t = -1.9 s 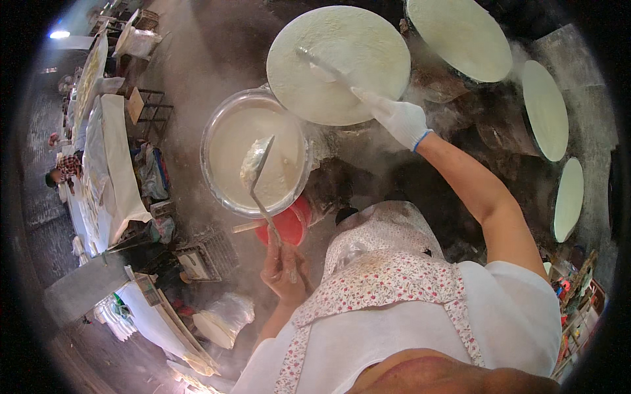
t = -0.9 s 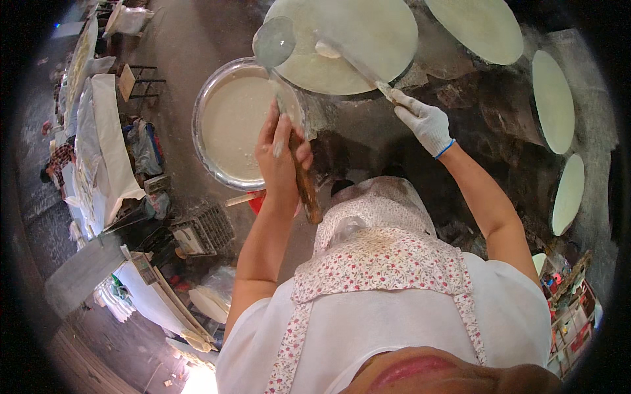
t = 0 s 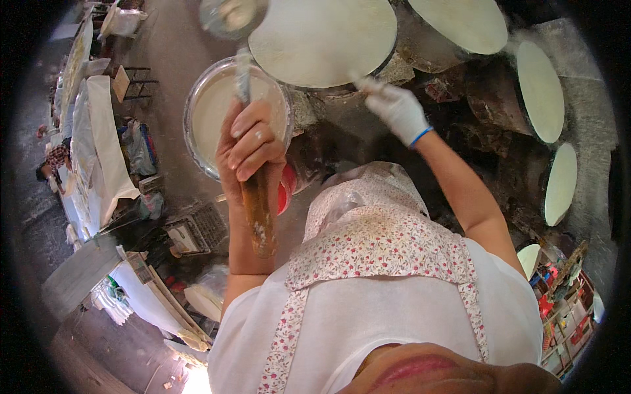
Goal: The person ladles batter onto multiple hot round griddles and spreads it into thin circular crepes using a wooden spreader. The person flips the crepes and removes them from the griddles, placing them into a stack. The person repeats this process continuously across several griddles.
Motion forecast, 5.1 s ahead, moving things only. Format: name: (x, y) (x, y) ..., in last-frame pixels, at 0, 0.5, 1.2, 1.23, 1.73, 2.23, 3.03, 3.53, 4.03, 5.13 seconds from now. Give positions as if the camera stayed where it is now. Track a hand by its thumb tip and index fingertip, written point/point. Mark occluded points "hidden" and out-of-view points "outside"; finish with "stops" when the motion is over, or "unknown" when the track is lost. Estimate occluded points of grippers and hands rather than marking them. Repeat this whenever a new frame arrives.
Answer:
metal ladle with wooden handle: (246, 108) (317, 98) (272, 98) (268, 99) (240, 151) (228, 135) (456, 252) (459, 284) (462, 278) (464, 276)
long flat wooden spreader: (350, 71) (385, 80) (394, 71) (381, 75) (346, 43) (425, 164) (469, 303) (481, 294) (477, 314) (457, 315)
thin round pale crepe: (527, 261) (527, 261) (527, 261) (527, 261) (527, 261) (527, 261) (527, 261) (482, 300) (484, 306) (459, 343)
left hand: (228, 102)/(233, 126) (312, 84)/(310, 76) (266, 88)/(269, 101) (260, 95)/(262, 109) (231, 154)/(235, 170) (217, 138)/(216, 154) (456, 245)/(442, 256) (462, 279)/(451, 291) (465, 271)/(455, 283) (467, 269)/(459, 278)
right hand: (372, 99)/(366, 83) (412, 122)/(409, 104) (406, 123)/(409, 105) (398, 126)/(400, 108) (360, 56)/(361, 47) (319, 77)/(318, 68) (433, 293)/(443, 294) (457, 295)/(472, 294) (465, 309)/(466, 310) (423, 318)/(422, 318)

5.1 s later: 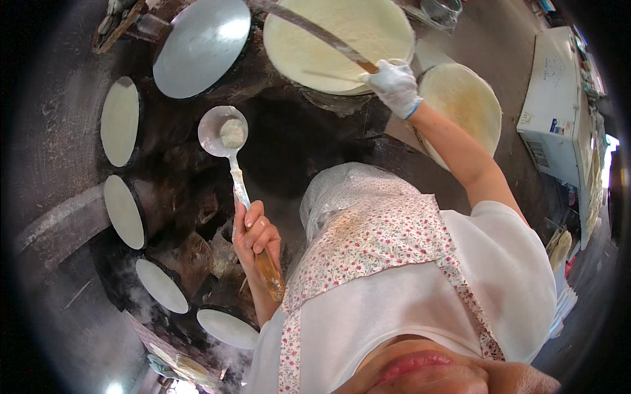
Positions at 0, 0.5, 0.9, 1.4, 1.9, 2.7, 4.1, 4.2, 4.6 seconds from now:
metal ladle with wooden handle: (242, 195) (239, 196) (238, 196) (242, 199) (251, 199) (248, 210) (320, 285) (313, 285) (296, 339)
long flat wooden spreader: (325, 37) (392, 12) outside hidden hidden (373, 91) (289, 291) (294, 281) (286, 327)
thin round pale crepe: (338, 41) (338, 41) (338, 41) (314, 27) (445, 25) (452, 95) stops
left hand: (233, 206)/(243, 217) (230, 211)/(241, 224) (233, 211)/(244, 225) (236, 213)/(246, 223) (244, 212)/(254, 209) (239, 218)/(249, 234) (316, 290)/(313, 289) (310, 288)/(312, 287) (295, 343)/(302, 343)
right hand: (367, 80)/(371, 79) (389, 36)/(394, 26) (377, 5)/(387, 5) outside outside (413, 108)/(418, 94) (293, 275)/(290, 278) (299, 266)/(296, 267) (297, 308)/(289, 311)

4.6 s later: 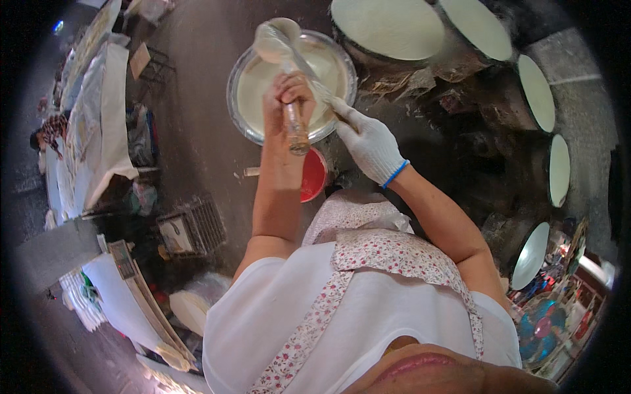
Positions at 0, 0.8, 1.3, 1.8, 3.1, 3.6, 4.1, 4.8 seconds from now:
metal ladle with wooden handle: (288, 79) (226, 113) (327, 53) (541, 239) (508, 335) (512, 289) (514, 288) (512, 283)
long flat wooden spreader: (315, 81) (321, 30) (460, 60) (487, 317) (446, 345) (433, 351) (459, 340) (467, 330)
left hand: (281, 72)/(274, 82) (222, 109)/(219, 120) (321, 55)/(329, 75) (542, 232)/(539, 231) (504, 333)/(508, 337) (509, 283)/(511, 289) (512, 279)/(516, 285) (506, 278)/(512, 281)
right hand: (339, 127)/(335, 105) (359, 114)/(357, 79) (448, 144)/(456, 122) (449, 321)/(462, 321) (441, 327)/(437, 333) (434, 332)/(428, 337) (452, 330)/(449, 334) (452, 327)/(452, 330)

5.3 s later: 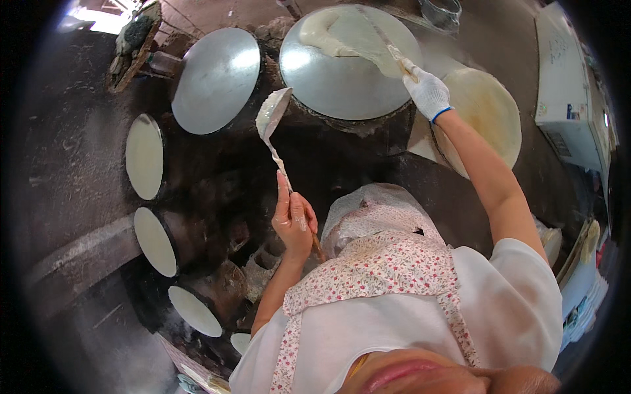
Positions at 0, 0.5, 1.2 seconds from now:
metal ladle with wooden handle: (282, 171) (298, 177) (267, 142)
long flat wooden spreader: (388, 44) (348, 57) (340, 46)
left hand: (296, 196)/(281, 172) (311, 202)/(294, 179) (277, 154)/(266, 134)
right hand: (395, 77)/(388, 64) (381, 79)/(375, 66) (376, 59)/(370, 52)

